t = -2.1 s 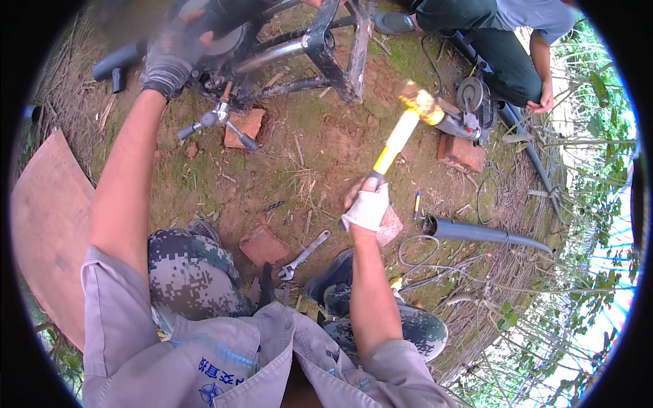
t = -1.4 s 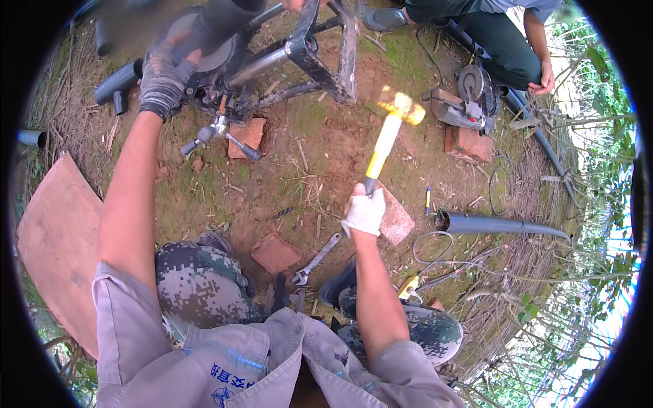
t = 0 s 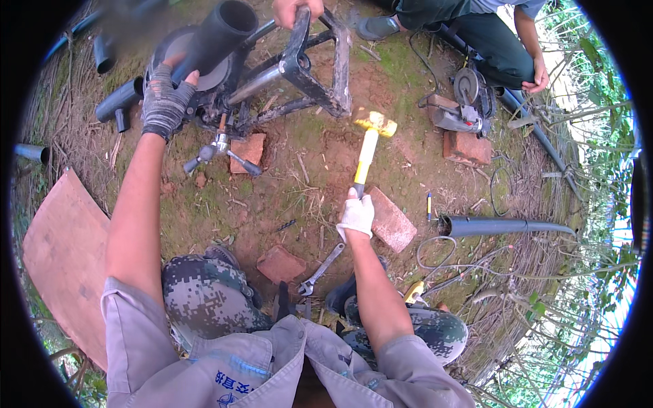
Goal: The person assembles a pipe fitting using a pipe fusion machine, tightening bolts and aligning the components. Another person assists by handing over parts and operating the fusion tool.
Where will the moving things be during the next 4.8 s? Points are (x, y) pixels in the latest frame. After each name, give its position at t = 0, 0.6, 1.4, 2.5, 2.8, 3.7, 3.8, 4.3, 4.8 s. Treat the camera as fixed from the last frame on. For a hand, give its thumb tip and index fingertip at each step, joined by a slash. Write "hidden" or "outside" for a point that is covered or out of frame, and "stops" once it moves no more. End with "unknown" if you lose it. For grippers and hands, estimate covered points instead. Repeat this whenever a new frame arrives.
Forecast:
yellow-handled hammer: (368, 147) (343, 163) (391, 221) (416, 150) (374, 159) (407, 237) (406, 238) (394, 252) (394, 252)
red half brick: (281, 265) (281, 265) (296, 254) (342, 152) (343, 151) (341, 158) stops
pipe fusion clamp machine with black pipes: (233, 73) (228, 82) (217, 80) (217, 80) (217, 80) (240, 78) (253, 80) (278, 86) (275, 92)
left hand: (192, 73)/(181, 55) (193, 77)/(179, 54) (286, 270)/(302, 237) (328, 180)/(319, 133) (333, 180)/(317, 141) (238, 66)/(228, 23) (264, 78)/(254, 33) (261, 70)/(241, 42) (242, 86)/(218, 65)
right hand: (351, 190)/(351, 197) (345, 184)/(345, 193) (380, 264)/(381, 266) (392, 212)/(393, 213) (362, 206)/(369, 211) (388, 265)/(391, 268) (384, 263)/(387, 267) (402, 250)/(410, 248) (366, 108)/(368, 113)

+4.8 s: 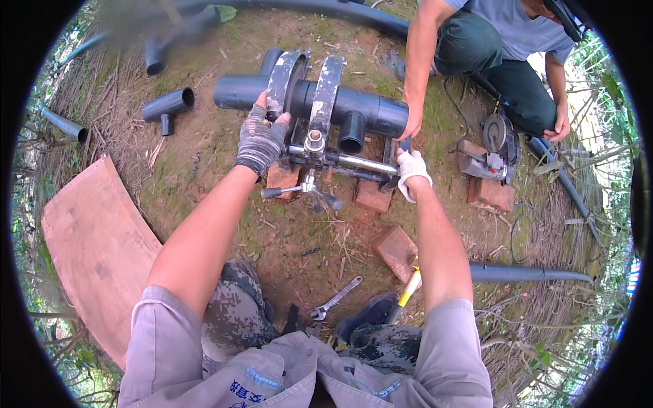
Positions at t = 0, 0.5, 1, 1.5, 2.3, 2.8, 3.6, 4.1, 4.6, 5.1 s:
left hand: (290, 115)/(269, 91) (280, 114)/(265, 92) (279, 114)/(264, 90) (279, 113)/(262, 90) (279, 114)/(262, 91) (280, 114)/(263, 91) (297, 191)/(295, 188) (275, 190)/(273, 181) (280, 186)/(280, 180) (280, 171)/(273, 152)
right hand: (402, 150)/(403, 154) (394, 153)/(396, 162) (399, 150)/(398, 160) (400, 150)/(398, 159) (400, 153)/(397, 161) (399, 155)/(405, 163) (376, 341)/(388, 293) (391, 331)/(400, 290) (384, 311)/(394, 278) (453, 264)/(454, 258)

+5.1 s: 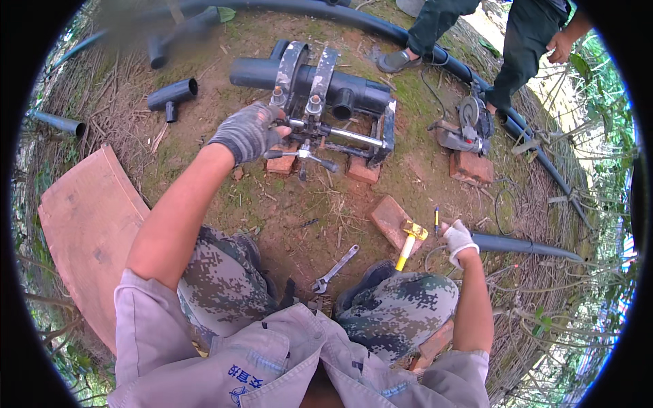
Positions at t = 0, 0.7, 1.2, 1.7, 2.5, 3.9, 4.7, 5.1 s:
yellow-handled hammer: (408, 246) (420, 241) (428, 298) (460, 328) (440, 330) hidden hidden hidden
pipe fusion clamp machine with black pipes: (318, 104) (318, 104) (318, 104) (318, 104) (318, 104) (281, 109) (337, 109) (339, 103)
left hand: (282, 136)/(275, 123) (322, 283)/(317, 269) (292, 299)/(288, 292) (279, 297)/(277, 291) (318, 264)/(309, 249) (273, 284)/(273, 281) (375, 214)/(368, 202) (383, 180)/(377, 172)
right hand: (439, 226)/(440, 222) (407, 252)/(409, 254) (407, 303)/(404, 304) (437, 327)/(433, 330) (458, 213)/(458, 212) (388, 142)/(390, 148) (394, 152)/(410, 150) (391, 155)/(405, 156)

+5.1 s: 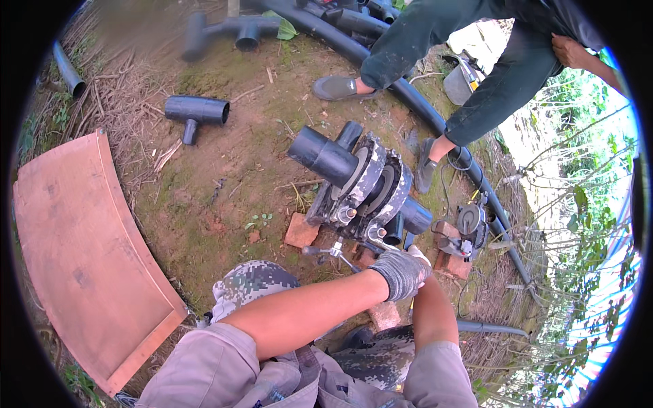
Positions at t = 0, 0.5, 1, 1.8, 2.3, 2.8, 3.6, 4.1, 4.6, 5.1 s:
pipe fusion clamp machine with black pipes: (367, 194) (355, 198) (354, 198) (360, 193) (368, 198) stops
left hand: (419, 280)/(412, 272) (368, 292)/(356, 276) (323, 265)/(314, 247) (384, 282)/(372, 266) (374, 308)/(375, 289) (374, 304)/(370, 287) (385, 283)/(392, 269) (377, 290)/(371, 272) (369, 297)/(365, 280) (367, 297)/(370, 274)
right hand: (400, 249)/(407, 250) (398, 249)/(405, 251) (399, 243)/(403, 247) (404, 241)/(407, 241) (392, 266)/(397, 247) (389, 267)/(391, 250) (397, 262)/(396, 244) (391, 261)/(395, 244) (389, 265)/(392, 251) (396, 254)/(396, 257)

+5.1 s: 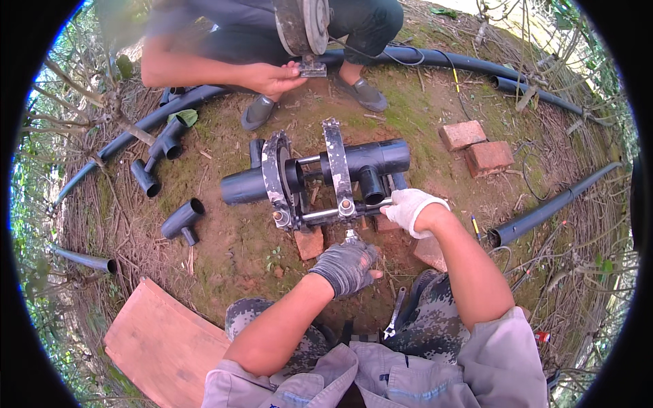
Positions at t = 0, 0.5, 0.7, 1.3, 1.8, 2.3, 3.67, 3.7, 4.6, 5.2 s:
pipe fusion clamp machine with black pipes: (318, 186) (322, 185) (319, 185) (319, 183) (320, 184) (329, 184) (333, 192) stops
gray electric pipe facing tool: (303, 26) (303, 26) (303, 26) (303, 26) (303, 26) (303, 26) (259, 192) (258, 194) (285, 142) (272, 140)
left hand: (378, 276)/(375, 250) (273, 178)/(269, 177) (278, 175)/(275, 176) (274, 189)/(266, 185) (282, 198)/(272, 187) (277, 201)/(266, 193) (310, 246)/(299, 242) (312, 247)/(301, 243) (226, 125)/(213, 119) (234, 118)/(220, 109)
right hand: (383, 214)/(395, 213) (375, 248)/(375, 245) (363, 247)/(369, 242) (364, 249)/(368, 242) (347, 254)/(356, 248) (343, 269)/(349, 258) (374, 264)/(380, 252) (374, 265)/(381, 253) (351, 261)/(363, 256) (383, 254)/(395, 244)

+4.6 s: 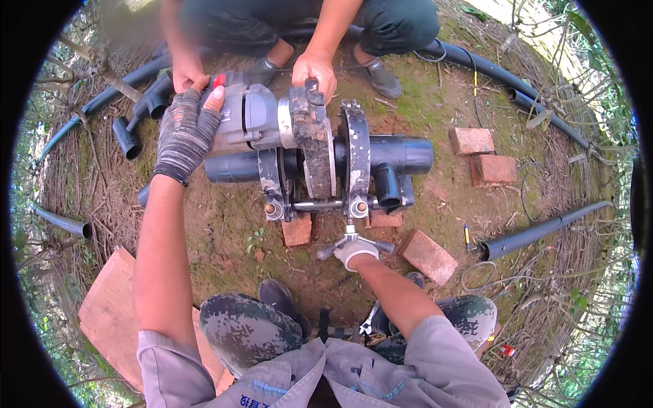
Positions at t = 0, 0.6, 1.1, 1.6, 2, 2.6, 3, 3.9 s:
gray electric pipe facing tool: (273, 120) (259, 115) (260, 112) (260, 113) (263, 113) (265, 111) (262, 112) (264, 116)
left hand: (203, 94)/(189, 84) (214, 86)/(199, 72) (212, 85)/(195, 71) (224, 75)/(210, 72) (208, 61)/(210, 73) (217, 62)/(214, 70) (216, 63)/(212, 72) (219, 69)/(212, 73)
right hand: (328, 251)/(340, 246) (364, 249)/(377, 239) (338, 265)/(349, 258) (350, 251)/(362, 242) stops

